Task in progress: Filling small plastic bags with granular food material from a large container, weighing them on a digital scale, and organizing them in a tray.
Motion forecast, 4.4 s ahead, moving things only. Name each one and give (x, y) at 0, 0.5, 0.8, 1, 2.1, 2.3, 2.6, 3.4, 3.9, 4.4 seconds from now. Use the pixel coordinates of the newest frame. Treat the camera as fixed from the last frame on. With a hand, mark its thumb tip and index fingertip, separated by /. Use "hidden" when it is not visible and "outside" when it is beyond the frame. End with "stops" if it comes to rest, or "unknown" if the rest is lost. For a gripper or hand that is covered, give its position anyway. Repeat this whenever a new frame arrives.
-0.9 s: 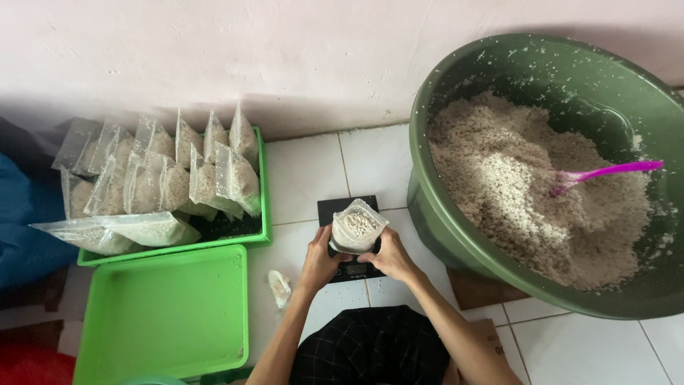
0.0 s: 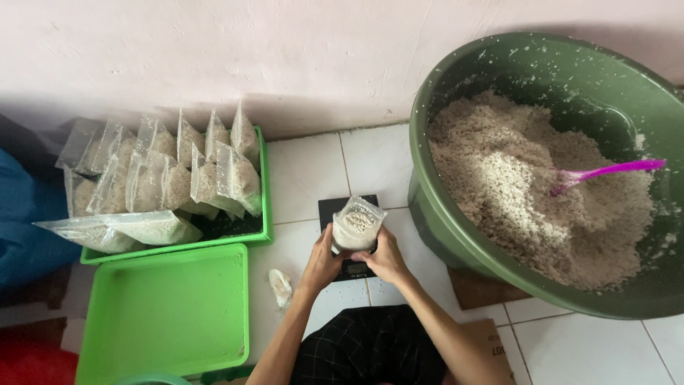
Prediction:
small clear bag of granules: (358, 226) (360, 245) (363, 252) (365, 257) (361, 245) (362, 247) (357, 236) (359, 235) (375, 237) (375, 237)
left hand: (355, 254)/(342, 225) (356, 265)/(348, 229) (354, 269)/(353, 235) (352, 272)/(352, 234) (355, 265)/(351, 231) (355, 262)/(351, 230) (356, 264)/(346, 230) (342, 266)/(344, 231) (331, 226)/(325, 205) (509, 135)/(520, 82)
right hand: (350, 257)/(362, 228) (361, 260)/(362, 237) (363, 260)/(362, 238) (362, 265)/(362, 237) (358, 262)/(361, 238) (363, 258)/(362, 236) (355, 265)/(364, 235) (372, 263)/(376, 227) (423, 274)/(417, 241) (556, 136)/(559, 94)

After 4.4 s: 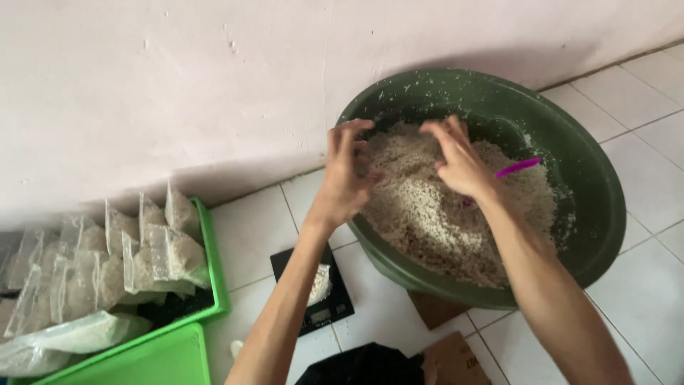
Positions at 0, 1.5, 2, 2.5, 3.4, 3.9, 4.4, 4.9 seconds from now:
magenta plastic scoop: (506, 171) (506, 171) (506, 171) (506, 171) (484, 197) (480, 168) (475, 171) (483, 166)
left hand: (383, 170)/(374, 128) (473, 107)/(456, 89) (480, 91)/(453, 65) (467, 105)/(441, 85) (462, 134)/(467, 99) (468, 126)/(471, 112) (474, 149)/(482, 126) (296, 290)/(280, 282)
right hand: (436, 156)/(424, 122) (485, 95)/(470, 78) (474, 107)/(453, 81) (536, 100)/(519, 53) (497, 184)/(496, 163) (494, 159)/(510, 132) (482, 160)/(506, 150) (504, 167)/(513, 168)

